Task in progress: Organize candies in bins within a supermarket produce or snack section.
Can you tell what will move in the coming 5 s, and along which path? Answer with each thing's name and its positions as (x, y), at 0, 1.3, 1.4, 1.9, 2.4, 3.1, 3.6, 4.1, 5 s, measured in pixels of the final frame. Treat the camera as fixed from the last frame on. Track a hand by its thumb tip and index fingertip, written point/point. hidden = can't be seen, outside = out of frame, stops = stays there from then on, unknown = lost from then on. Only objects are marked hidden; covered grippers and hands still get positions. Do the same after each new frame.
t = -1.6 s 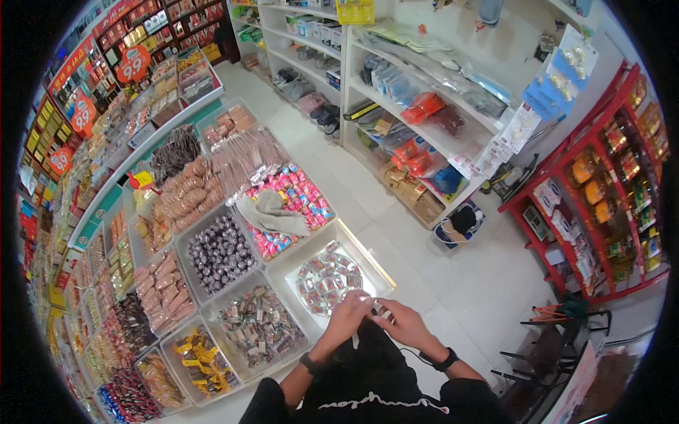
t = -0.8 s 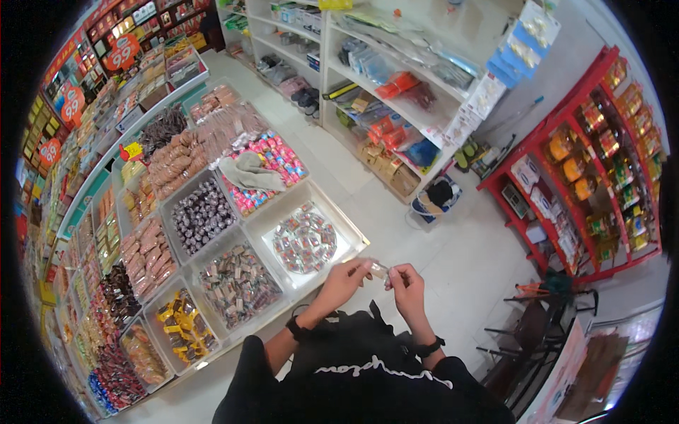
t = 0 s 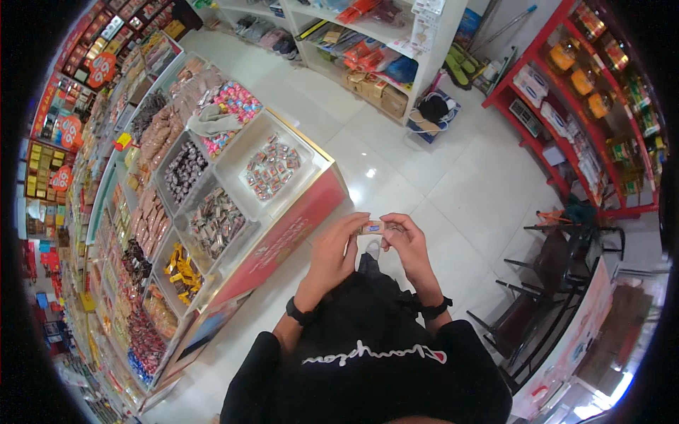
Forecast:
small clear-wrapped candy: (373, 227) (270, 168) (263, 166) hidden hidden hidden hidden hidden hidden
left hand: (357, 235)/(366, 220) (266, 178)/(271, 183) (246, 180)/(248, 183) (234, 214)/(226, 201) (245, 209)/(240, 205) (225, 207)/(226, 198) (232, 218)/(232, 212) (237, 209)/(234, 210) (251, 201)/(250, 195)
right hand: (387, 232)/(382, 219) (276, 169)/(275, 162) (267, 168)/(264, 161) (258, 182)/(260, 171) (259, 176)/(261, 171) (257, 188)/(255, 180) (267, 199)/(265, 195) (276, 198)/(276, 193) (261, 190)/(263, 187)

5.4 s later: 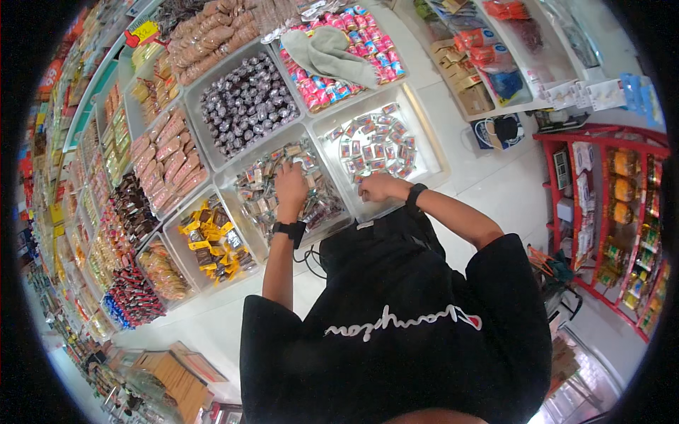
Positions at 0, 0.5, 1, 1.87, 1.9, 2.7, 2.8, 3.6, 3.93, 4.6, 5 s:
small clear-wrapped candy: hidden hidden (300, 163) (405, 178) (410, 179) (399, 160) (397, 162) (410, 163) hidden hidden hidden
left hand: (304, 177)/(299, 165) (296, 179)/(297, 170) (308, 168)/(296, 166) (401, 187)/(408, 173) (406, 191)/(415, 177) (400, 158)/(393, 154) (397, 163)/(391, 161) (409, 166)/(402, 163) (414, 167)/(415, 160) (415, 172)/(419, 165) (406, 165)/(405, 153)
right hand: (367, 198)/(364, 196) (371, 194)/(365, 190) (369, 192)/(364, 187) (420, 180)/(408, 168) (421, 179)/(409, 169) (446, 189)/(441, 186) (448, 191)/(443, 189) (439, 194)/(434, 194) (438, 202)/(434, 200) (449, 194)/(444, 193) (407, 139)/(403, 137)

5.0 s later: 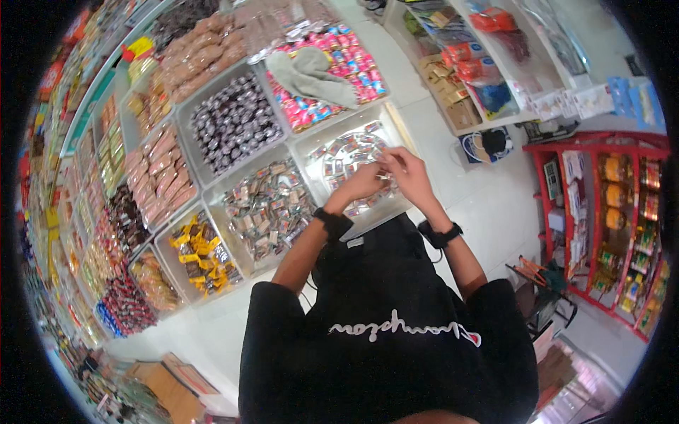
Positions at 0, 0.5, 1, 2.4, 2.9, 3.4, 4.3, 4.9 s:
small clear-wrapped candy: hidden hidden (296, 198) (328, 167) hidden hidden hidden hidden
small clear-wrapped candy: hidden hidden hidden (296, 185) (306, 191) (325, 189) (335, 177) (343, 180)
left hand: (389, 183)/(388, 171) (277, 204)/(276, 195) (293, 202)/(292, 189) (307, 188)/(295, 182) (305, 191)/(302, 184) (317, 191)/(320, 183) (283, 230)/(275, 219) (277, 233)/(272, 224)
right hand: (388, 157)/(384, 155) (302, 211)/(305, 212) (311, 216)/(303, 211) (335, 170)/(334, 166) (321, 166)/(322, 168) (329, 191)/(333, 187) (337, 181)/(339, 181) (346, 185)/(346, 184)

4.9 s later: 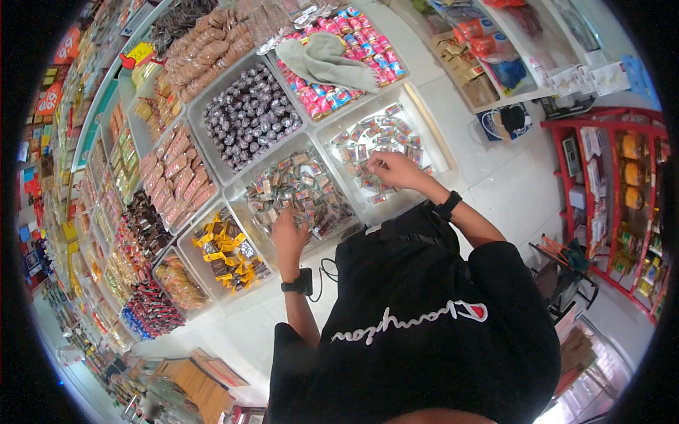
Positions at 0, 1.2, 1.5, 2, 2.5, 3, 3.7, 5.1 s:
small clear-wrapped candy: (368, 165) (366, 170) (365, 180) hidden hidden hidden hidden hidden
small clear-wrapped candy: hidden hidden hidden hidden hidden (350, 187) (366, 184) hidden
left hand: (303, 224)/(297, 215) (309, 204)/(300, 198) (310, 215)/(299, 206) (304, 221)/(301, 213) (299, 221)/(299, 211) (347, 188)/(344, 183) (307, 210)/(302, 202) (318, 207)/(309, 203)
right hand: (371, 170)/(372, 169) (366, 164)/(376, 167) (360, 181)/(370, 180) (362, 188)/(373, 184) (361, 184)/(367, 175) (359, 192)/(361, 188) (379, 194)/(375, 188) (366, 155)/(377, 166)

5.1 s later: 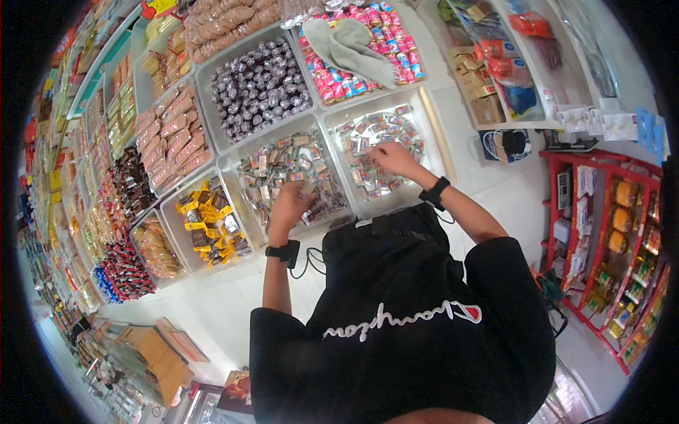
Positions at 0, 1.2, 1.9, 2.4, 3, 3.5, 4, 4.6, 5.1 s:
small clear-wrapped candy: hidden hidden hidden (307, 168) (359, 164) (361, 135) (360, 142) hidden hidden
small clear-wrapped tan candy: hidden hidden hidden hidden hidden hidden hidden (344, 165) (362, 173)
left hand: (310, 194)/(301, 188) (322, 177)/(320, 164) (321, 175)/(318, 168) (313, 171)/(306, 164) (356, 183)/(358, 175) (308, 184)/(302, 170) (309, 182)/(305, 174) (341, 174)/(336, 173) (356, 176)/(359, 172)
right hand: (367, 150)/(376, 162) (362, 179)/(361, 169) (364, 179)/(368, 174) (370, 185)/(372, 182) (361, 158)/(357, 161) (357, 143)/(363, 143) (357, 143)/(364, 145) (351, 159)/(348, 160) (368, 165)/(370, 164)

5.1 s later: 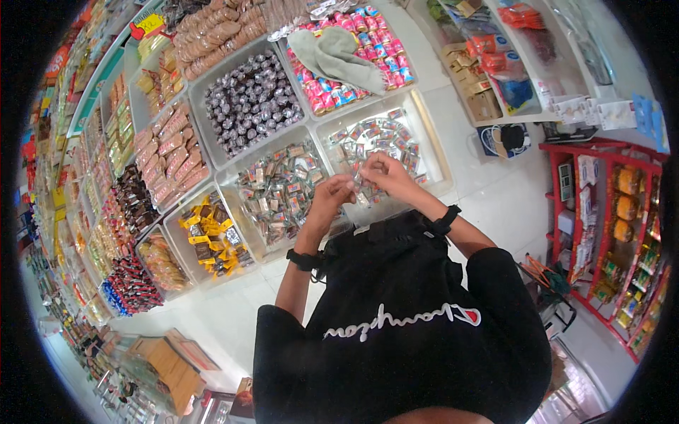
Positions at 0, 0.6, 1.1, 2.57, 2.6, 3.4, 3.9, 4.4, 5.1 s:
small clear-wrapped tan candy: (356, 180) (367, 181) (371, 182) (366, 182) (362, 181) (354, 163) (355, 162) hidden hidden
small clear-wrapped candy: hidden hidden hidden hidden hidden hidden hidden (287, 195) (341, 183)
left hand: (350, 184)/(354, 180) (370, 192)/(370, 197) (373, 189)/(376, 185) (326, 177)/(315, 176) (331, 176)/(318, 176) (300, 186)/(298, 185) (305, 202)/(297, 189) (290, 199)/(290, 197) (327, 186)/(321, 178)
right hand: (362, 173)/(364, 171) (374, 175)/(371, 181) (379, 174)/(375, 173) (373, 183)/(368, 180) (373, 181)/(369, 178) (360, 169)/(359, 160) (357, 164)/(363, 160) (376, 160)/(378, 161) (355, 191)/(351, 180)

